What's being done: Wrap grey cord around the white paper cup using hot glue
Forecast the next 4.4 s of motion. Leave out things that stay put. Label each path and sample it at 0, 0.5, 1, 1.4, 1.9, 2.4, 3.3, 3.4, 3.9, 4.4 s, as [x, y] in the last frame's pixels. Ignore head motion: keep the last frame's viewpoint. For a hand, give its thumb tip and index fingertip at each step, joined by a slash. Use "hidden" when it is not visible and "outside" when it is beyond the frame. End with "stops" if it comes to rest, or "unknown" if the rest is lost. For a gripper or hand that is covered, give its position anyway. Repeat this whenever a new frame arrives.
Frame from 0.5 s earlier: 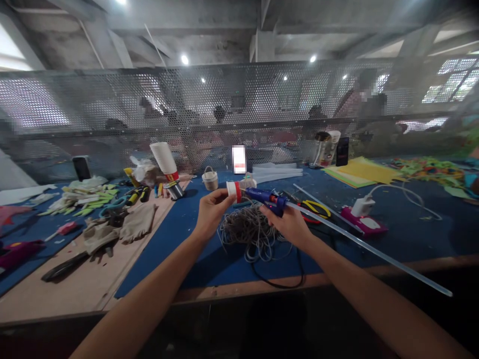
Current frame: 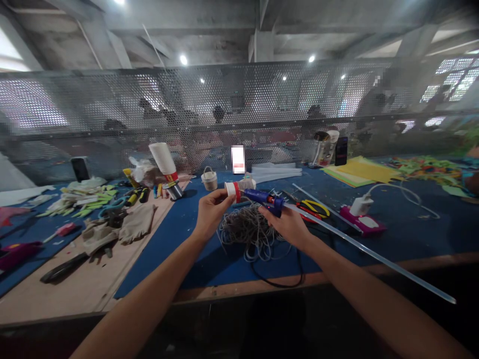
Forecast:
blue hot glue gun: [267, 200] [267, 201] [268, 201] [267, 202] [266, 203] [265, 204] [267, 201] [268, 201] [290, 199] [306, 210]
right hand: [261, 211]/[264, 214] [260, 210]/[265, 215] [261, 209]/[264, 211] [261, 210]/[263, 211] [260, 211]/[264, 215] [260, 212]/[264, 217] [260, 209]/[268, 225] [260, 209]/[267, 224] [282, 207]/[284, 219] [301, 207]/[303, 219]

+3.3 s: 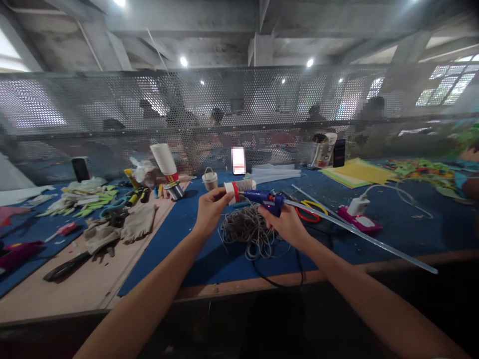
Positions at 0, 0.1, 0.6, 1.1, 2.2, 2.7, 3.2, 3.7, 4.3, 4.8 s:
white paper cup with red band, partly wrapped in cord: [239, 190] [239, 191] [238, 192] [239, 193] [239, 193] [245, 197] [246, 201] stops
blue hot glue gun: [268, 200] [269, 200] [290, 198] [305, 209] [310, 210] stops
left hand: [234, 193]/[235, 190] [234, 193]/[235, 190] [233, 192]/[234, 191] [235, 194]/[234, 192] [234, 194]/[236, 191] [241, 200]/[241, 199] [244, 202]/[243, 202] [246, 204]/[245, 203] stops
right hand: [261, 209]/[268, 224] [261, 209]/[267, 223] [282, 206]/[284, 218] [301, 207]/[302, 218] [259, 202]/[260, 203] [254, 188]/[253, 187] stops

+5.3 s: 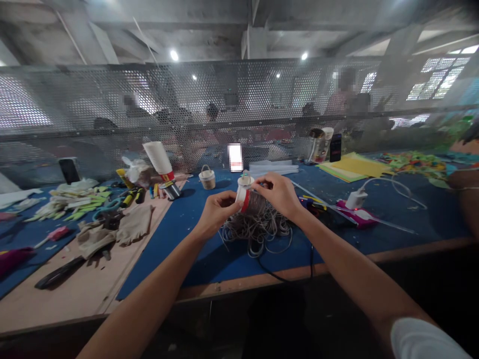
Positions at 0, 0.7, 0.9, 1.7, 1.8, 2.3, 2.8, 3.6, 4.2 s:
blue hot glue gun: [310, 203] [310, 203] [310, 203] [310, 203] [310, 203] [310, 203] [310, 203] [306, 206] [297, 203]
left hand: [245, 203]/[243, 203] [245, 204]/[243, 204] [245, 205]/[244, 204] [241, 198]/[242, 197] [241, 198]/[242, 197] [238, 195]/[239, 199] stops
right hand: [255, 185]/[255, 186] [256, 183]/[256, 185] [256, 185]/[255, 186] [266, 175]/[263, 180] [263, 182]/[260, 189] [255, 203]/[257, 188] [266, 194]/[262, 190] [311, 207]/[316, 214] [300, 202]/[309, 214]

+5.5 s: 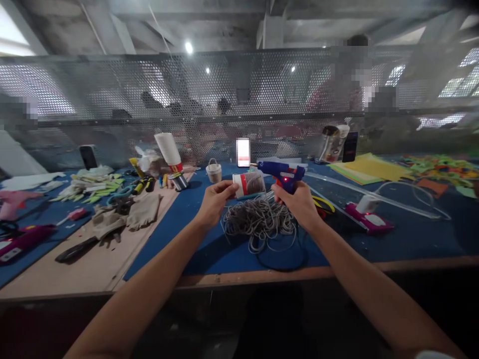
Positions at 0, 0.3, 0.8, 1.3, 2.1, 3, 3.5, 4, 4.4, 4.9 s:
white paper cup with red band, partly wrapped in cord: [248, 183] [253, 186] [254, 189] [245, 183] [239, 179] stops
blue hot glue gun: [283, 174] [285, 173] [284, 175] [281, 179] [272, 185] stops
right hand: [274, 185]/[274, 186] [277, 189]/[273, 186] [274, 189]/[272, 183] [272, 191]/[270, 188] [268, 195]/[267, 199] stops

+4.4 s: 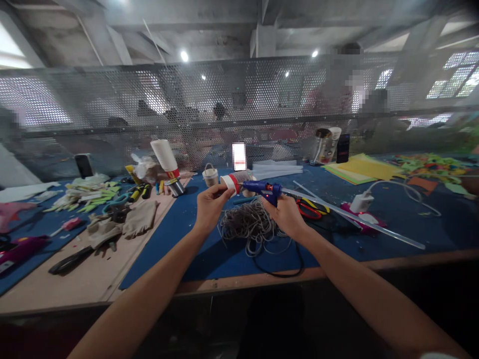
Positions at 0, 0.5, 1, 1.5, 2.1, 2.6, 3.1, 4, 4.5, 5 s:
blue hot glue gun: [265, 189] [264, 191] [264, 191] [263, 192] [262, 194] [261, 194] [260, 196] [269, 189] [301, 190] [295, 201]
right hand: [263, 199]/[265, 203] [263, 200]/[264, 203] [262, 201]/[266, 208] [262, 201]/[266, 208] [262, 202]/[267, 210] [261, 203]/[265, 207] [261, 205]/[265, 205] [265, 198]/[269, 209] [296, 195]/[295, 202] [292, 200]/[304, 214]

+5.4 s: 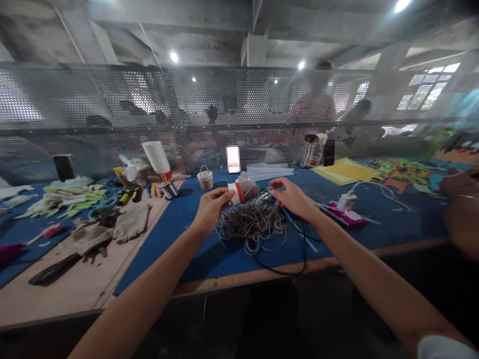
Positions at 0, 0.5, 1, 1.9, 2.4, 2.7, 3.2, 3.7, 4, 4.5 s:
white paper cup with red band, partly wrapped in cord: [242, 191] [239, 189] [239, 189] [240, 190] [242, 193] [244, 196] [247, 198] stops
left hand: [235, 192]/[235, 194] [233, 192]/[233, 192] [233, 192]/[233, 192] [235, 194]/[234, 194] [238, 197]/[236, 197] [240, 198]/[238, 199] [242, 200]/[240, 201] stops
right hand: [273, 192]/[270, 185] [259, 190]/[259, 189] [259, 181]/[259, 181] [257, 193]/[258, 192] [251, 185]/[250, 186] [252, 182]/[251, 184] [253, 181]/[253, 183] stops

